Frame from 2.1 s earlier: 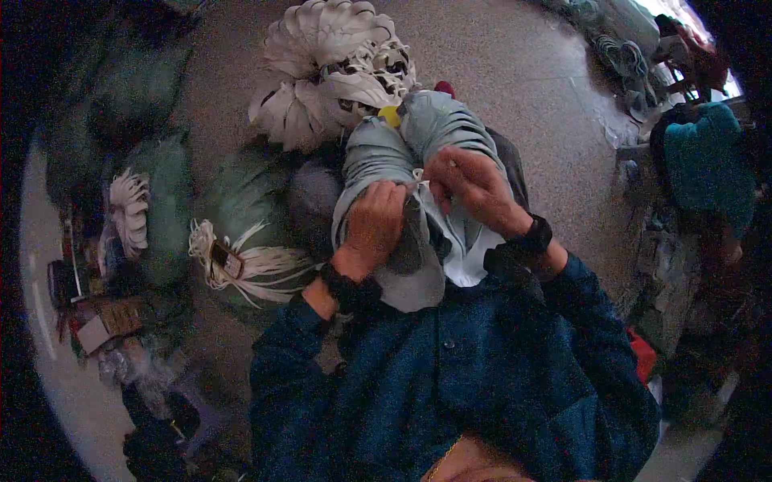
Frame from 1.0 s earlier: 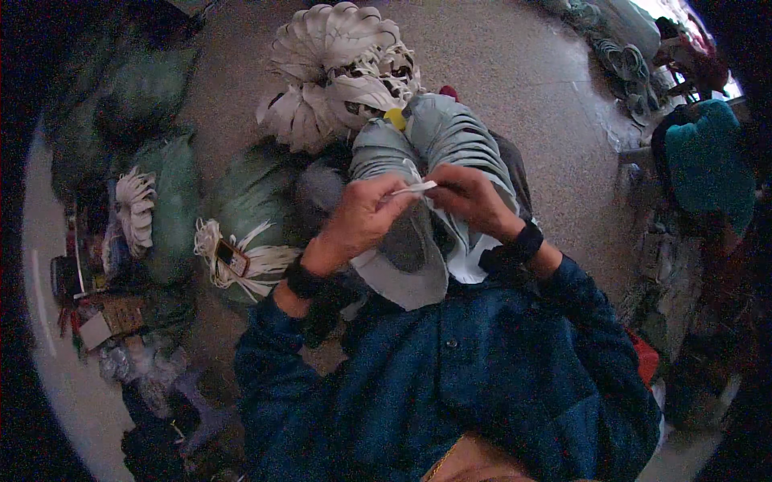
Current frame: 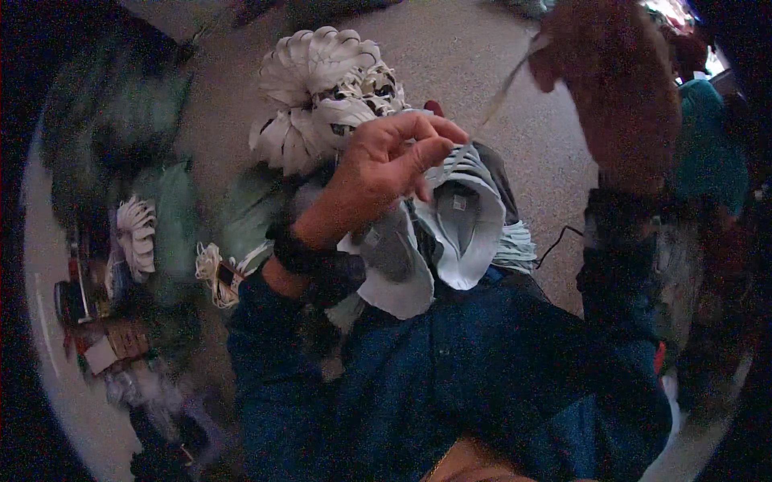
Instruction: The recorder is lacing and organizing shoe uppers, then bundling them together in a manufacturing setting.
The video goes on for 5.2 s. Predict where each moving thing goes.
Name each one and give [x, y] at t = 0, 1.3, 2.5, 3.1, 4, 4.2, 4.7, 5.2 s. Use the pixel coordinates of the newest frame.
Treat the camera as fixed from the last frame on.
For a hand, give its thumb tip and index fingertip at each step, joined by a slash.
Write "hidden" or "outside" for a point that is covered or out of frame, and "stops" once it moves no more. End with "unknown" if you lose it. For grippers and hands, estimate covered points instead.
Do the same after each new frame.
white tie lace: [485, 120] [465, 138] [431, 182] [457, 193] [423, 217] [419, 189] [414, 166] [425, 171]
left hand: [446, 142]/[439, 159] [412, 206]/[416, 189] [393, 146]/[403, 155] [437, 203]/[444, 206] [412, 178]/[414, 174] [405, 178]/[411, 171] [413, 159]/[407, 156] [400, 181]/[398, 184]
right hand: [655, 7]/outside [524, 75]/[496, 85] [508, 211]/[511, 208] [486, 143]/[469, 155] [444, 290]/[435, 286] [458, 190]/[441, 188] [423, 169]/[415, 165] [464, 156]/[458, 149]

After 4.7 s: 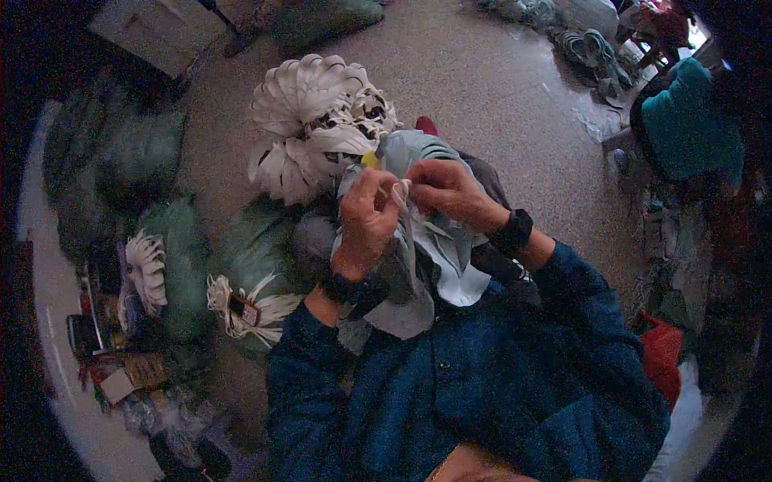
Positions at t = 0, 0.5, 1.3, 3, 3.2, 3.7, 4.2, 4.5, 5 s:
bundle of gray-blue shoe uppers: [415, 223] [415, 223] [415, 223] [415, 223] [415, 223] [414, 218] [421, 220] [414, 199] [286, 125]
white tie lace: [402, 193] [414, 196] [396, 225] [414, 263] [421, 277] [404, 227] [404, 227] [404, 227] hidden
left hand: [402, 184]/[396, 183] [392, 207]/[390, 211] [357, 185]/[364, 209] [384, 216]/[383, 241] [390, 239]/[389, 259] [386, 168]/[377, 166] [414, 147]/[397, 148] [357, 143]/[358, 128] [113, 146]/[87, 115]
right hand: [412, 194]/[405, 190] [452, 176]/[445, 169] [453, 200]/[451, 200] [449, 253]/[454, 261] [455, 266]/[459, 272] [467, 207]/[451, 205] [469, 173]/[449, 171] [458, 159]/[437, 158] [409, 8]/outside

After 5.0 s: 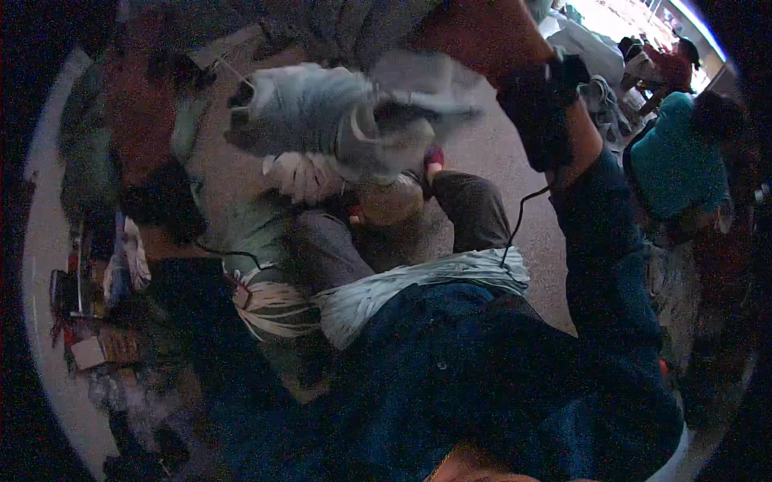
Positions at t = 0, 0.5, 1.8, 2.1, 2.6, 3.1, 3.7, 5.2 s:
bundle of gray-blue shoe uppers: [332, 96] [405, 183] [419, 199] [417, 213] [416, 206] [414, 217] [418, 215] [402, 210]
white tie lace: hidden hidden hidden hidden [374, 224] [358, 236] stops
left hand: [172, 82]/[160, 46] [397, 269]/[398, 227] [418, 280]/[417, 248] [418, 262]/[408, 238] [356, 205]/[350, 223] [399, 292]/[388, 288] [388, 249]/[379, 217] [369, 250]/[364, 226]
right hand: [436, 29]/outside [452, 206]/[440, 204] [457, 211]/[460, 170] [461, 211]/[457, 168] [450, 208]/[457, 170] [449, 219]/[461, 181] [528, 101]/[523, 102] [530, 87]/[521, 83]

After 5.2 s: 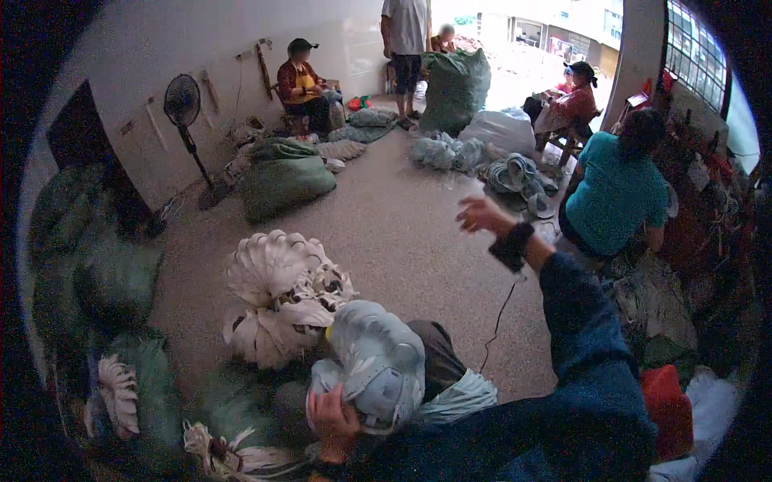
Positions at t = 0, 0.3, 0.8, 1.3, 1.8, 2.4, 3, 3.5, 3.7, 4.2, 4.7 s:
bundle of gray-blue shoe uppers: [372, 364] [388, 357] [378, 362] [383, 367] [387, 356] [385, 367] stops
gray-blue shoelace: hidden hidden hidden hidden hidden hidden [452, 398] [518, 375] [499, 398] [442, 359] [425, 369]
left hand: [349, 406]/[339, 385] [359, 393]/[347, 371] [371, 392]/[360, 388] [399, 418]/[415, 389] [409, 401]/[405, 373] [423, 424]/[420, 405] [361, 426]/[361, 426] [310, 471]/[309, 470] outside/[327, 481] [426, 377]/[412, 371] [419, 376]/[418, 366]
right hand: [466, 207]/[458, 203] [445, 378]/[432, 363] [423, 399]/[419, 348] [463, 379]/[453, 374] [440, 402]/[439, 395] [435, 408]/[432, 402] [539, 350]/[522, 363] [602, 292]/[597, 301] [613, 283]/[611, 289] [450, 359]/[442, 362] [430, 367]/[429, 370]

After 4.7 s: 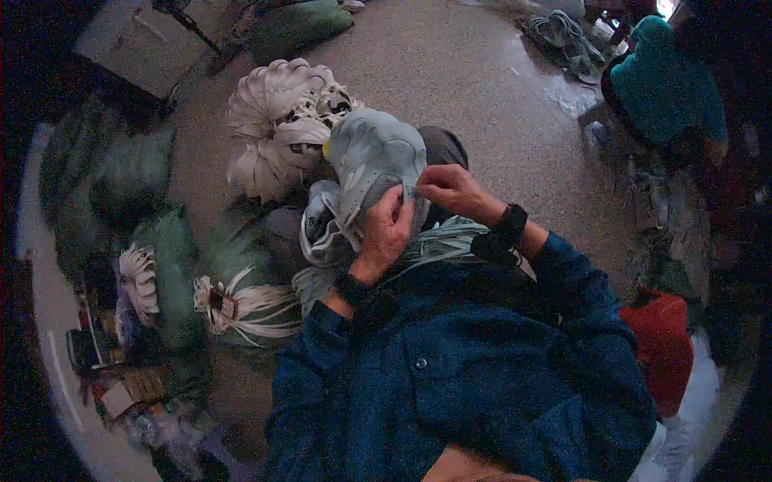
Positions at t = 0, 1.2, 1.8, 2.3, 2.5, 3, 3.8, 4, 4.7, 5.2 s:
bundle of gray-blue shoe uppers: [372, 181] [371, 177] [366, 184] [365, 192] [365, 192] [365, 192] [375, 179] [369, 169] [380, 160] [381, 133]
gray-blue shoelace: [417, 193] [412, 204] [405, 206] [427, 213] [465, 186] [445, 211] [426, 213] [412, 194] [417, 198] [419, 192]
left hand: [410, 201]/[410, 189] [399, 208]/[404, 196] [394, 201]/[400, 208] [386, 219]/[403, 215] [408, 258]/[421, 260] [401, 238]/[403, 241] [395, 214]/[394, 210] [406, 210]/[404, 205] [384, 169]/[377, 141] [374, 167]/[382, 131]
right hand: [422, 189]/[422, 194] [413, 198]/[431, 196] [412, 199]/[414, 185] [444, 196]/[417, 197] [557, 129]/[525, 109] [476, 196]/[479, 209] [448, 207]/[445, 204] [418, 205]/[412, 203] [425, 205]/[423, 204] [426, 196]/[424, 203]

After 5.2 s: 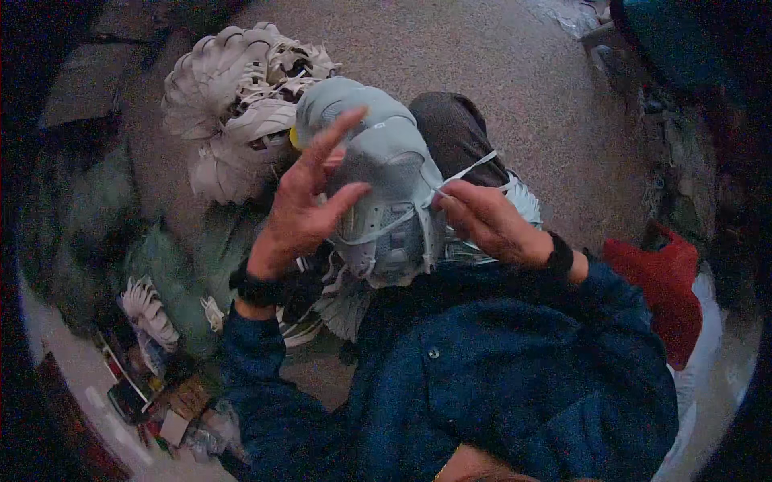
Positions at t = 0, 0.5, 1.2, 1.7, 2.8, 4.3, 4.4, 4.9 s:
bundle of gray-blue shoe uppers: [376, 178] [360, 194] [369, 193] [368, 188] [351, 188] [362, 197] stops
gray-blue shoelace: [432, 195] [409, 185] [398, 198] [391, 195] [374, 181] [402, 201] [398, 198] [410, 151]
left hand: [368, 187]/[367, 131] [347, 201]/[366, 171] [371, 211]/[371, 164] [371, 203]/[370, 162] [360, 169]/[380, 146] [297, 235]/[302, 229] [296, 237]/[300, 230] [283, 208]/[280, 203]
right hand: [444, 204]/[440, 207] [443, 199]/[424, 192] [406, 202]/[407, 204] [404, 200]/[405, 198] [388, 194]/[386, 183] [468, 47]/[456, 27] [491, 54]/[478, 36] [546, 97]/[531, 94]

